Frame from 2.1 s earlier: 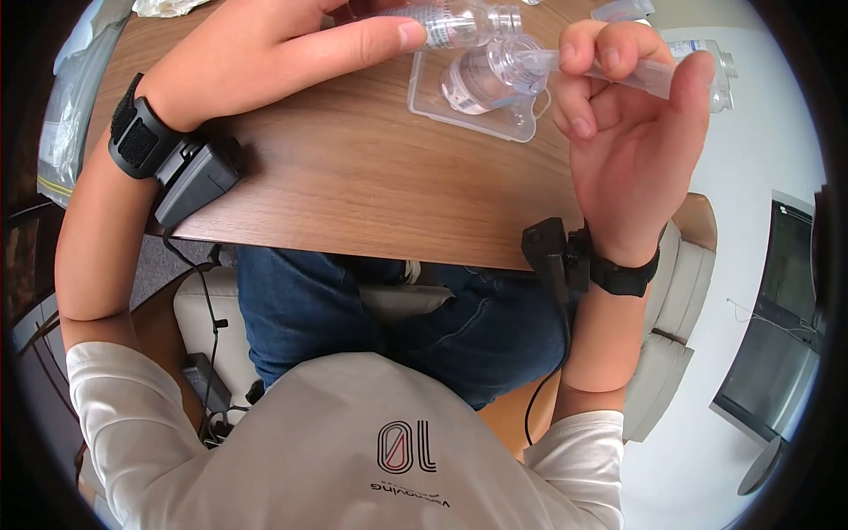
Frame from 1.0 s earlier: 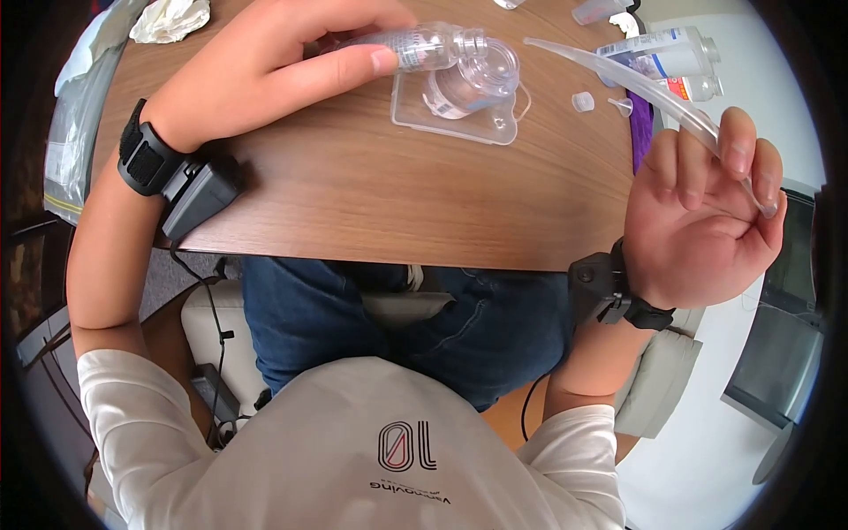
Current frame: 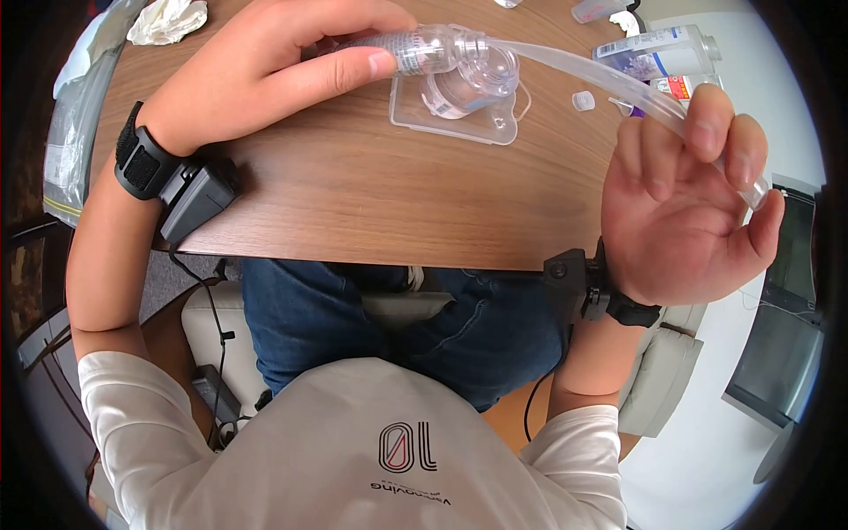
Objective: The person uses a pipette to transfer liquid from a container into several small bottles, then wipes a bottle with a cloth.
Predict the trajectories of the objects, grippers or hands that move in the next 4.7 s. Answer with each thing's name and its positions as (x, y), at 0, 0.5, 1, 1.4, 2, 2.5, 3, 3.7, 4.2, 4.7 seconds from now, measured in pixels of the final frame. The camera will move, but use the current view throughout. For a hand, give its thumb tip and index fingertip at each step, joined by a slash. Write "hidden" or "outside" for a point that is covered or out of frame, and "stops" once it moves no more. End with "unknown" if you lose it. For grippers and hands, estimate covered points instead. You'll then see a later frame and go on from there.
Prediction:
small clear plastic bottle: (403, 52) (407, 38) (406, 41) (407, 42) (403, 50) (410, 55) (410, 54) (410, 35) (407, 35) (406, 41)
translucent plastic pipette: (633, 90) (577, 67) (568, 66) (561, 64) (669, 100) (654, 99) (651, 99) (590, 72) (559, 67) (565, 68)
right hand: (780, 212)/(744, 193) (693, 76)/(610, 69) (676, 63)/(573, 65) (655, 69)/(579, 62) (772, 178)/(751, 179) (780, 194)/(743, 178) (785, 202)/(743, 181) (726, 100)/(617, 73) (704, 80)/(605, 78) (649, 65)/(584, 66)

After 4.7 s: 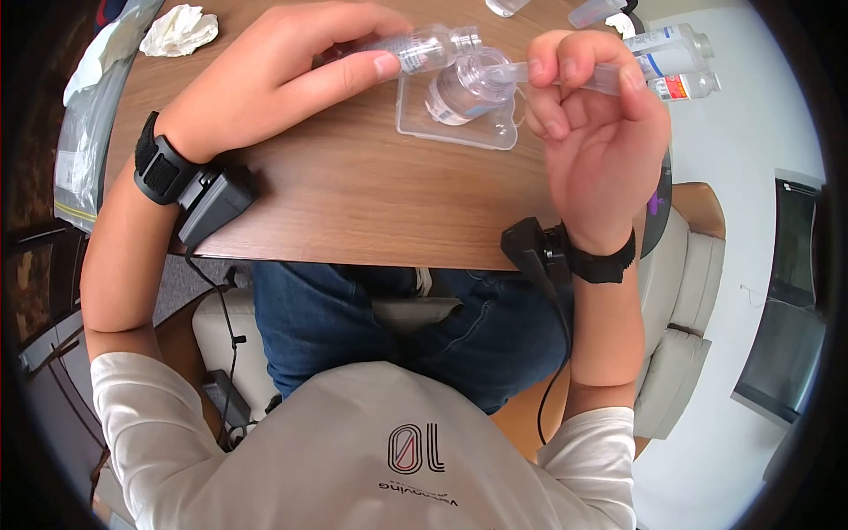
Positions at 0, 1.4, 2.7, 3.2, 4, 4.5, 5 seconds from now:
small clear plastic bottle: (408, 53) (410, 54) (411, 37) (418, 38) (404, 68) (412, 66) (411, 65)
translucent plastic pipette: (554, 73) (642, 102) (556, 74) (555, 72) (678, 118) (690, 123) (666, 109)
right hand: (632, 65)/(571, 70) (771, 204)/(731, 183) (654, 57)/(561, 69) (630, 68)/(560, 71) (758, 169)/(712, 151) (763, 175)/(712, 135) (752, 162)/(714, 135)

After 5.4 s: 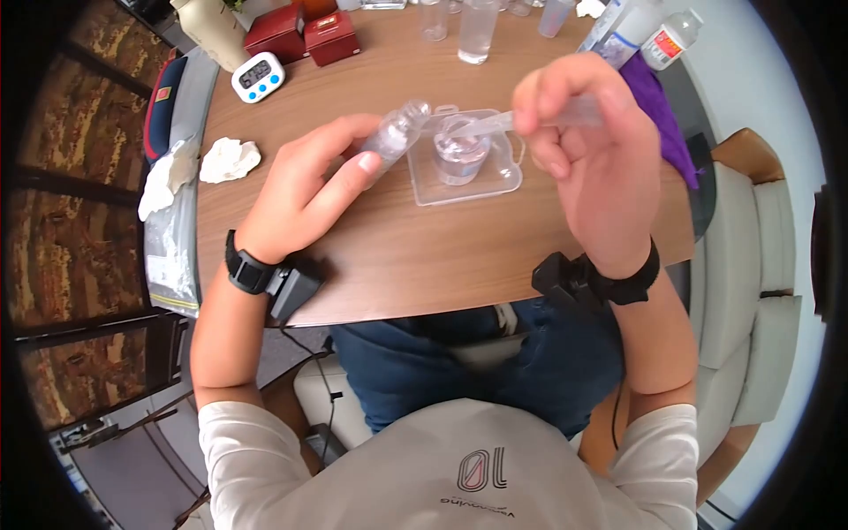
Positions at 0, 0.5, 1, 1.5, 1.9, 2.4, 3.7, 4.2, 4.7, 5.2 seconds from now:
small clear plastic bottle: (392, 138) (383, 133) (388, 141) (385, 146) (397, 153) (402, 151) (349, 133) (380, 174) (368, 161) (357, 131)
translucent plastic pipette: (523, 119) (493, 123) (488, 124) (513, 122) (575, 112) (583, 122) (549, 102) (590, 166) (587, 132) (506, 129)
left hand: (369, 159)/(378, 130) (357, 148)/(369, 123) (364, 154)/(380, 132) (367, 158)/(374, 134) (387, 173)/(391, 138) (389, 173)/(392, 136) (349, 152)/(347, 122) (371, 175)/(338, 122) (369, 172)/(335, 116) (339, 159)/(344, 120)
right hand: (612, 79)/(547, 102) (527, 74)/(484, 119) (529, 77)/(485, 121) (593, 74)/(535, 109) (700, 101)/(644, 120) (712, 104)/(655, 127) (650, 77)/(614, 69) (692, 132)/(656, 121) (690, 92)/(650, 85) (509, 103)/(488, 113)

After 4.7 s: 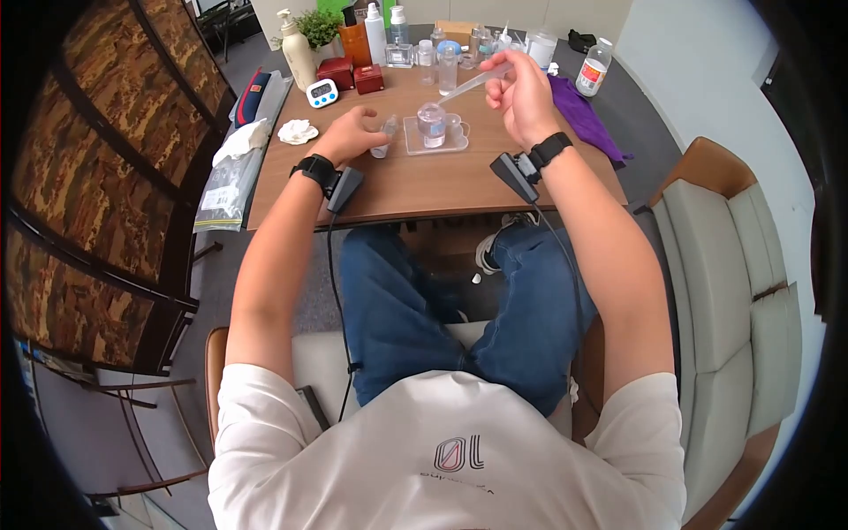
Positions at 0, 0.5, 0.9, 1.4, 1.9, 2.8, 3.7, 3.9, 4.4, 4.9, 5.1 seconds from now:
small clear plastic bottle: (384, 136) (381, 117) (390, 110) (377, 115) (395, 117) stops
translucent plastic pipette: (473, 82) (443, 90) (438, 87) (441, 88) (458, 82) (460, 73) (438, 90) (439, 89) (470, 64) (455, 70) (464, 70)
left hand: (384, 136)/(368, 114) (370, 127)/(374, 113) (383, 124)/(389, 104) (368, 129)/(369, 105) (383, 130)/(391, 109) (392, 131)/(399, 109) stops
right hand: (509, 51)/(495, 58) (442, 78)/(437, 86) (450, 67)/(430, 82) (455, 67)/(431, 86) (497, 56)/(464, 71) (514, 45)/(468, 60) (448, 66)/(431, 87) (455, 69)/(433, 86) (518, 38)/(480, 47) (505, 41)/(462, 56) (507, 43)/(471, 54)

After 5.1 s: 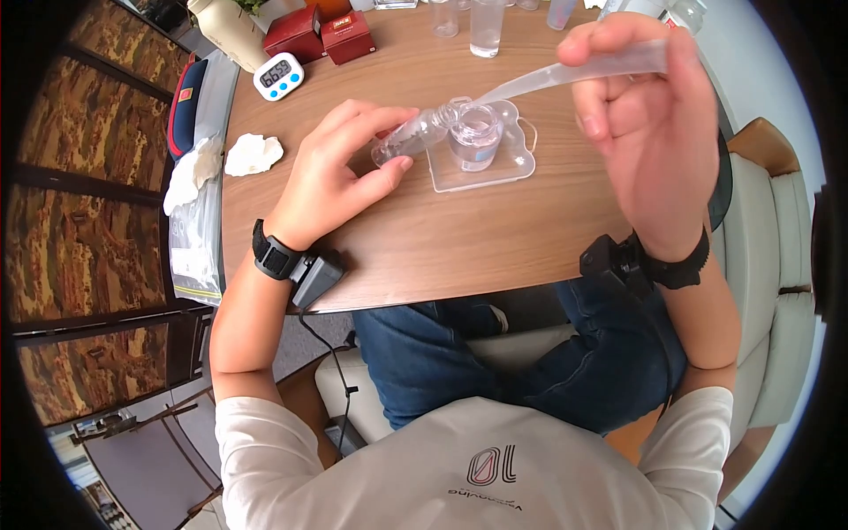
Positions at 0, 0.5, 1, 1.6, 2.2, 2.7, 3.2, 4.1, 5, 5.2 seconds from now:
translucent plastic pipette: (567, 73) (496, 107) (589, 65) (564, 74) (498, 108) (587, 63) (566, 71) (582, 65) (498, 105) (502, 101)
right hand: (678, 42)/(588, 36) (517, 60)/(485, 84) (729, 37)/(629, 33) (700, 38)/(606, 39) (517, 67)/(486, 92) (713, 39)/(625, 29) (680, 34)/(593, 40) (678, 20)/(595, 34) (529, 55)/(493, 75) (533, 52)/(496, 72)

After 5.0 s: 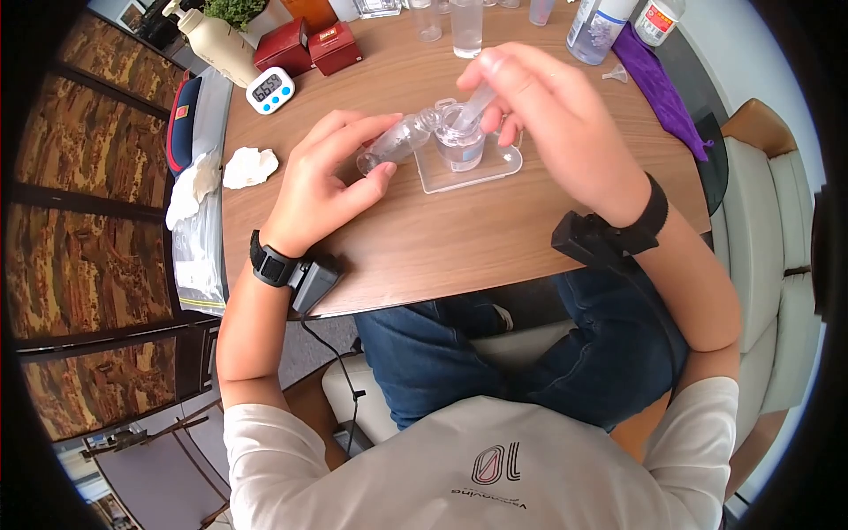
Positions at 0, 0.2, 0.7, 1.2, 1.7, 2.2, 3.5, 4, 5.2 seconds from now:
translucent plastic pipette: (474, 105) (477, 100) (512, 68) (476, 105) (527, 65) (478, 97) (533, 63) (477, 91) (533, 68)
right hand: (498, 52)/(469, 75) (502, 49)/(471, 72) outside/(545, 25) (511, 53)/(478, 77) (650, 8)/(562, 22) (500, 50)/(467, 79) (654, 11)/(568, 34) (513, 31)/(465, 76) (646, 18)/(567, 50)

